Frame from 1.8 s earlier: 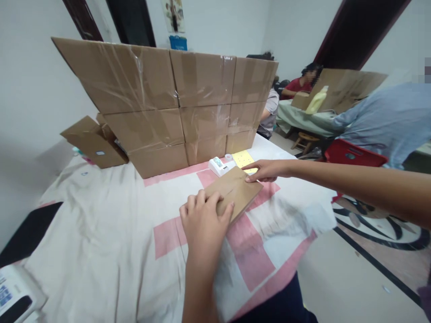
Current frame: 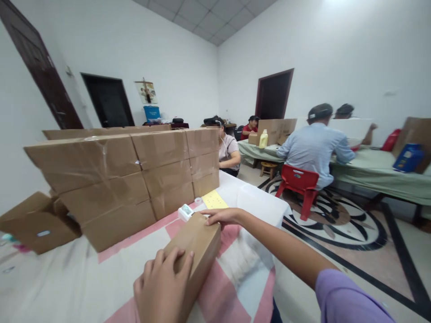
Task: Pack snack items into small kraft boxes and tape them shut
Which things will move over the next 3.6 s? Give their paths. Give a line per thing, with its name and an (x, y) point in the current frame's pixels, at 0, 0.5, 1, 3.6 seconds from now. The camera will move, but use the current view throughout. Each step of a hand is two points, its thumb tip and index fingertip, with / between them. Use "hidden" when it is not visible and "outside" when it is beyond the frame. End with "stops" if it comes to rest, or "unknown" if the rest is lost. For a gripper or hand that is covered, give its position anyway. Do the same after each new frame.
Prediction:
small kraft box: (193, 249) (195, 252) (206, 259) hidden
long kraft box: (35, 225) (35, 225) (35, 225) (47, 211)
left hand: (184, 256)/(182, 257) (185, 257)/(183, 256) (184, 260)/(181, 267) unknown
right hand: (205, 227)/(196, 218) (199, 226)/(192, 222) (213, 238)/(204, 219) (51, 233)/(74, 213)

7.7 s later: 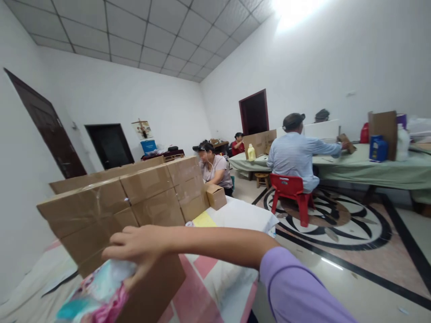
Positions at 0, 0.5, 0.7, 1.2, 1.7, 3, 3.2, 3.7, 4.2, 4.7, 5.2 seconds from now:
long kraft box: (154, 287) (147, 290) (145, 290) (139, 292) (141, 289) (144, 284) (147, 282) (135, 287) (135, 290) (135, 289) (136, 286)
teal and pink snack pack: (101, 292) (135, 266) (138, 275) (131, 302) (141, 286) hidden hidden hidden hidden hidden hidden
right hand: (118, 284)/(106, 261) (126, 271)/(127, 246) (131, 284)/(131, 259) (140, 302)/(138, 294) (166, 234)/(166, 236) (167, 250)/(165, 258) (171, 245)/(168, 251) (181, 234)/(181, 236) unknown

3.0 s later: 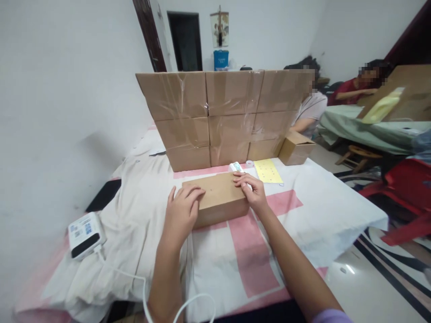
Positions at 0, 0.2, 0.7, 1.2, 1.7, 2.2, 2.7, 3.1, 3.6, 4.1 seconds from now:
long kraft box: (215, 198) (218, 198) (206, 193) (204, 194) (205, 193) stops
left hand: (198, 199)/(207, 193) (219, 206)/(212, 188) (201, 202)/(198, 184) (199, 204)/(196, 187) (199, 204)/(196, 186) (202, 204)/(197, 186) (202, 203)/(197, 186) (201, 203)/(197, 186) (204, 203)/(196, 186) (205, 205)/(196, 186)
right hand: (242, 183)/(237, 189) (245, 180)/(240, 183) (245, 170)/(244, 172) unknown

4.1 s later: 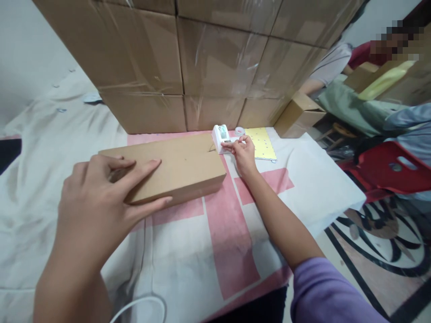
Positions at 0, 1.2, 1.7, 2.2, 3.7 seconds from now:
right hand: (231, 143)/(242, 142) (231, 148)/(238, 148) (232, 149)/(239, 148) (234, 140)/(235, 150) (233, 147)/(234, 147)

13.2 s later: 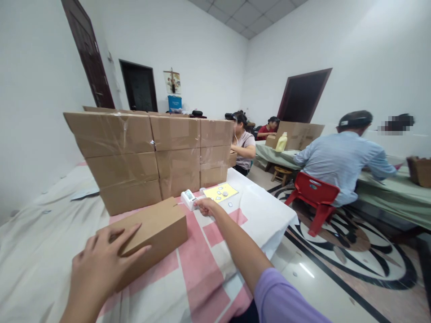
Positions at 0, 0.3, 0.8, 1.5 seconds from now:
left hand: (139, 240)/(134, 224) (141, 240)/(136, 224) (143, 244)/(139, 229) (147, 244)/(139, 232)
right hand: (195, 205)/(196, 205) (192, 204)/(193, 207) (197, 204)/(197, 203) (174, 207)/(166, 189)

